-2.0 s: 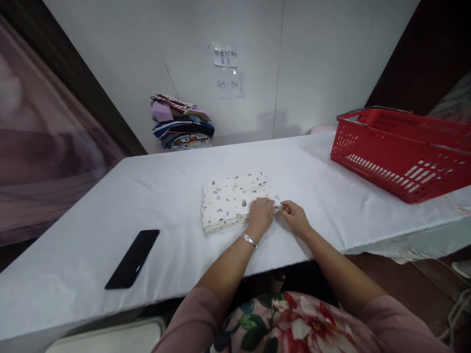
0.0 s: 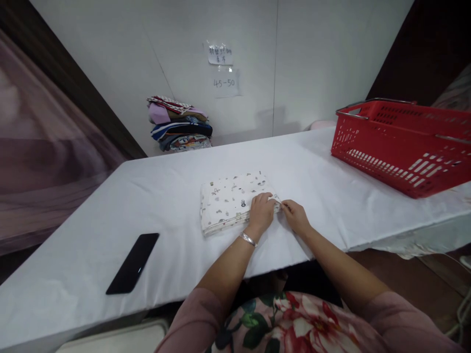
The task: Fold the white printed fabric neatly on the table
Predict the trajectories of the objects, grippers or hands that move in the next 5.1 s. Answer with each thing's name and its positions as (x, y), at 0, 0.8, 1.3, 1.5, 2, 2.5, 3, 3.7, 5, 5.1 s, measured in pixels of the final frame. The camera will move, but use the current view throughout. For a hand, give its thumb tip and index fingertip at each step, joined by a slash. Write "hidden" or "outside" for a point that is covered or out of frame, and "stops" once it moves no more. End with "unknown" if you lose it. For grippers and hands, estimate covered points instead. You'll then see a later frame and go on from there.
left hand: (273, 205)/(277, 204) (276, 206)/(278, 206) (276, 206)/(277, 205) (277, 206)/(278, 206) (276, 211)/(277, 210) (274, 208)/(275, 211) (274, 210)/(277, 210) (276, 208)/(276, 208) (263, 211)/(268, 205) (264, 212)/(268, 207)

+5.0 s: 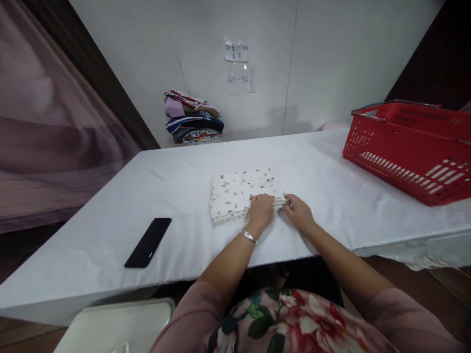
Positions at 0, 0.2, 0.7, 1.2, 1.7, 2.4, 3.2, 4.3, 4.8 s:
white printed fabric: (245, 194) (244, 194) (245, 194) (246, 194) (244, 194) (245, 193) (247, 196) (254, 201) (255, 202)
left hand: (270, 205)/(275, 200) (271, 206)/(275, 202) (269, 206)/(274, 204) (268, 207)/(269, 207) (268, 208)/(269, 210) (233, 199)/(229, 192) (223, 191)/(215, 184) (229, 196)/(222, 187) (225, 198)/(221, 191)
right hand: (286, 206)/(283, 198) (285, 205)/(283, 199) (286, 204)/(283, 200) (287, 204)/(283, 200) (280, 202)/(274, 193) (260, 199)/(261, 189) (260, 190)/(262, 182) (267, 195)/(265, 186) (267, 194)/(265, 189)

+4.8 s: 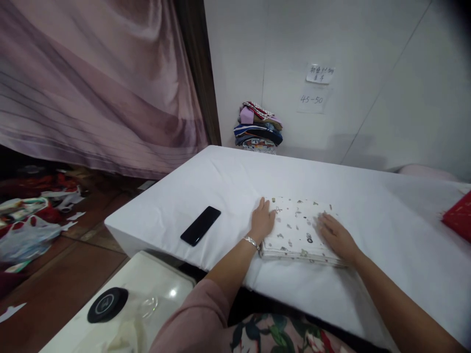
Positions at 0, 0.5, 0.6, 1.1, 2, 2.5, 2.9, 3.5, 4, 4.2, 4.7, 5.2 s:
left hand: (274, 211)/(270, 203) (259, 236)/(261, 238) (259, 240)/(261, 244) (264, 250)/(263, 252) (262, 255)/(264, 251) (264, 254)/(264, 251) (263, 255)/(265, 250) (261, 250)/(263, 252) (268, 239)/(269, 235) (278, 235)/(279, 226) (274, 236)/(276, 225) (290, 216)/(284, 205)
right hand: (320, 227)/(317, 219) (324, 246)/(318, 236) (305, 251)/(298, 242) (273, 249)/(270, 247) (271, 252)/(266, 249) (270, 253)/(267, 250) (269, 253)/(267, 251) (271, 254)/(267, 251) (272, 256)/(266, 252) (273, 263)/(266, 258) (335, 249)/(332, 236) (322, 228)/(321, 216)

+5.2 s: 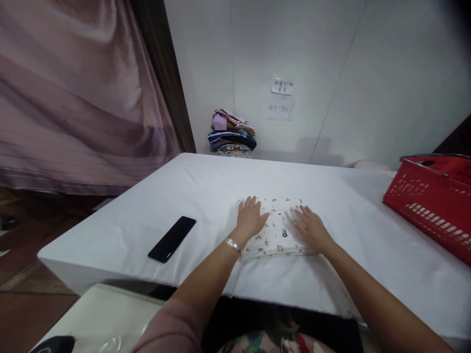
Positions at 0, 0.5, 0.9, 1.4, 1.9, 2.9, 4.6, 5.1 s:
white printed fabric: (276, 226) (276, 226) (275, 226) (284, 225) (292, 221) (297, 221) (284, 226) (283, 226)
left hand: (265, 215)/(259, 205) (256, 210)/(250, 202) (246, 207)/(239, 200) (251, 208)/(247, 202) (263, 207)/(259, 201) (261, 210)/(258, 202) (260, 211)/(253, 196) (261, 211)/(252, 195)
right hand: (295, 222)/(294, 212) (288, 215)/(290, 206) (300, 213)/(300, 206) (314, 213)/(318, 208) (314, 226)/(313, 215) (270, 219)/(264, 207) unknown

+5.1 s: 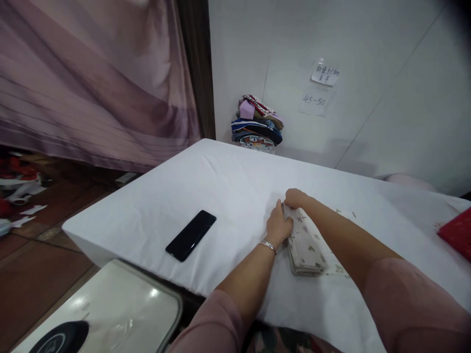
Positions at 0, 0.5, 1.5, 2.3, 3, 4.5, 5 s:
white printed fabric: (315, 242) (315, 242) (319, 237) (322, 237) (325, 244) (329, 249) (321, 248)
left hand: (289, 219)/(280, 199) (288, 219)/(279, 199) (288, 213)/(284, 201) (288, 213)/(284, 201) (289, 215)/(287, 204) (298, 249)/(295, 233) (305, 237)/(300, 222)

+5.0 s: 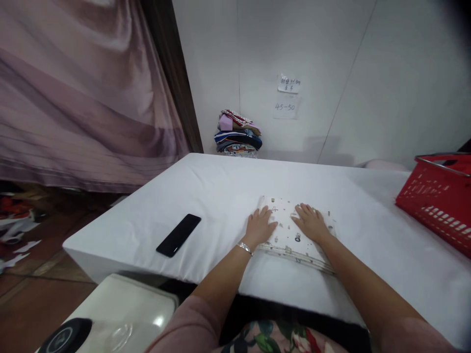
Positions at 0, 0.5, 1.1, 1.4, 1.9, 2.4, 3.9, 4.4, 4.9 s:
white printed fabric: (293, 230) (295, 230) (298, 230) (299, 231) (299, 231) (287, 219) stops
left hand: (277, 223)/(274, 211) (273, 221)/(270, 210) (269, 218)/(259, 213) (270, 220)/(258, 211) (268, 221)/(256, 212) (257, 214)/(246, 204) (250, 234)/(256, 234) (249, 235)/(254, 233) (247, 233)/(252, 233)
right hand: (293, 217)/(295, 207) (302, 224)/(301, 216) (333, 247)/(342, 236) (336, 245)/(341, 238) (334, 241)/(340, 236) (316, 229)/(324, 220) (318, 252)/(314, 245) (319, 254)/(314, 244) (319, 256)/(314, 245)

